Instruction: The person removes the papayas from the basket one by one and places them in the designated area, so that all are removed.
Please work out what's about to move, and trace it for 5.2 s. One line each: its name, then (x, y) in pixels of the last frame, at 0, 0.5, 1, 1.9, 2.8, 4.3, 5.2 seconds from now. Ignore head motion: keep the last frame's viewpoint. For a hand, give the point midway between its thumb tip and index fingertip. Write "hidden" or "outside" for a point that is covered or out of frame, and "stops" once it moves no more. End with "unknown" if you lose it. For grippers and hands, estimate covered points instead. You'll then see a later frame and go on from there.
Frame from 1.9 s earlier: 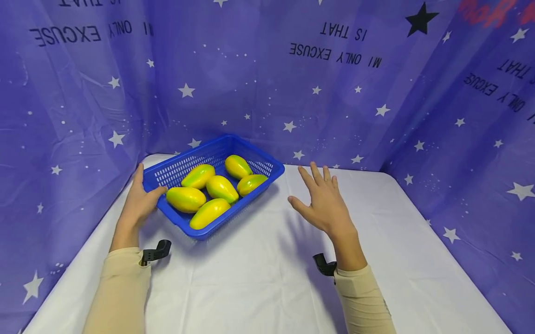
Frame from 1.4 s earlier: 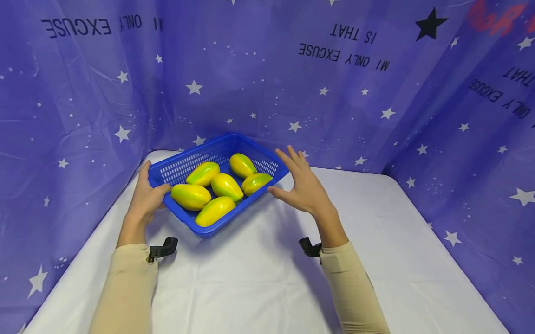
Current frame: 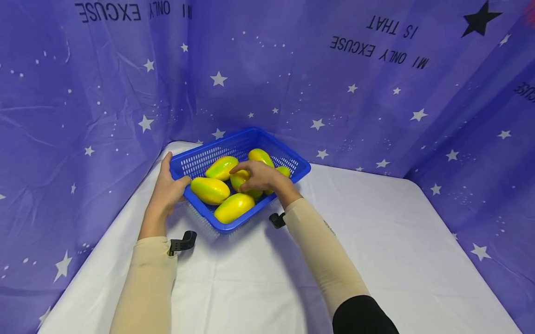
yellow-green papaya: (245, 184) (246, 183) (249, 180) (261, 164) (282, 157) (319, 162) (338, 178)
right hand: (233, 182) (235, 183) (237, 177) (251, 159) (271, 151) (311, 155) (332, 172)

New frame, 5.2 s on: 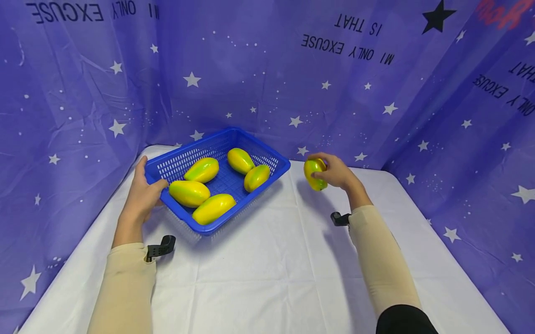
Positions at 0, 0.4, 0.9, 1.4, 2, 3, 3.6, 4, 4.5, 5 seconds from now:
yellow-green papaya: (316, 173) (319, 182) (317, 187) (320, 188) (321, 188) (319, 186) stops
right hand: (310, 168) (314, 175) (316, 180) (321, 180) (325, 181) (323, 178) (342, 169) (335, 158) (286, 130) (223, 122)

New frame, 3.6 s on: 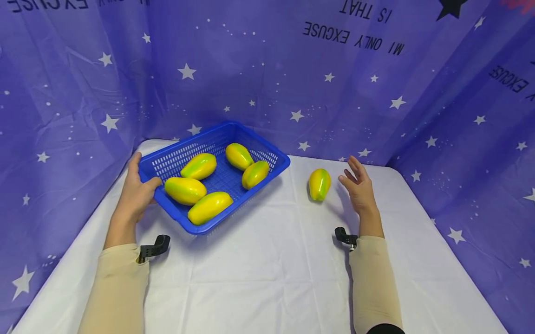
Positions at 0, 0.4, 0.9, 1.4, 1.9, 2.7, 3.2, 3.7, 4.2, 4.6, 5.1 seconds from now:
yellow-green papaya: (199, 167) (199, 167) (199, 167) (199, 167) (199, 167) (198, 168) (193, 165) (191, 156) (202, 143) (226, 139) (272, 137)
right hand: (344, 167) (336, 157) (284, 127) (218, 118) (195, 151) (190, 160) (189, 156) (191, 148) (205, 135) (231, 131) (278, 130)

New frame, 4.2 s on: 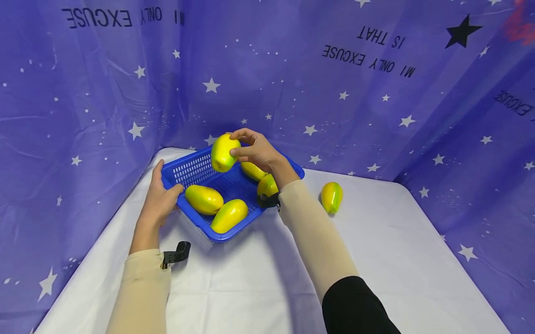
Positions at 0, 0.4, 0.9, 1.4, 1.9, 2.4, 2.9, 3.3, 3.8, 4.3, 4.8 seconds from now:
yellow-green papaya: (225, 152) (248, 149) (292, 148) (335, 161) (359, 179) (362, 202) (362, 204) (360, 203) stops
right hand: (229, 144) (254, 141) (298, 142) (341, 156) (365, 176) (366, 199) (365, 201) (362, 199) (362, 196) (362, 162) (329, 136)

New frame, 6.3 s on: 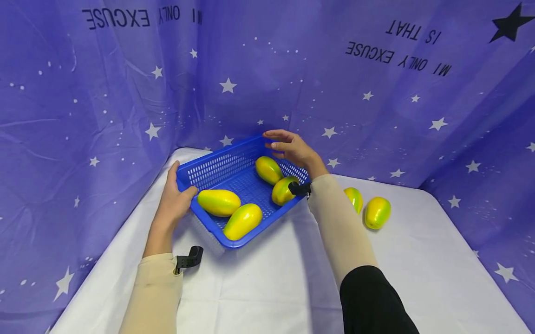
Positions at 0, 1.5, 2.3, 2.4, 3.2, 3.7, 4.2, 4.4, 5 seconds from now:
yellow-green papaya: (268, 170) (258, 151) (304, 138) (316, 139) (398, 171) (413, 198) (418, 223) (416, 224) (414, 225)
right hand: (267, 140) (256, 144) (306, 131) (318, 132) (402, 166) (415, 194) (417, 217) (413, 218) (411, 215)

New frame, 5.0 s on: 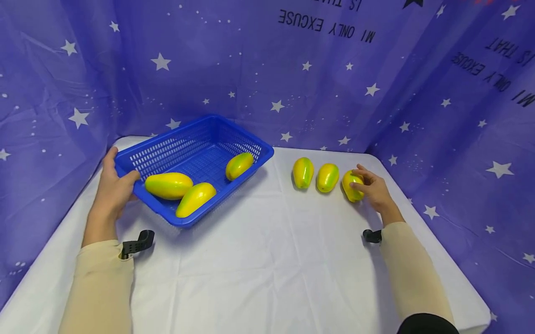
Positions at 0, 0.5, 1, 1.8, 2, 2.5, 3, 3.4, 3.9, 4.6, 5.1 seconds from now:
yellow-green papaya: (169, 186) (169, 186) (169, 186) (169, 186) (169, 186) (169, 186) (167, 186) (165, 180) (159, 162) (208, 128) (276, 146)
right hand: (353, 179) (350, 163) (310, 130) (191, 109) (166, 114) (158, 171) (160, 182) (157, 174) (153, 157) (209, 124) (282, 146)

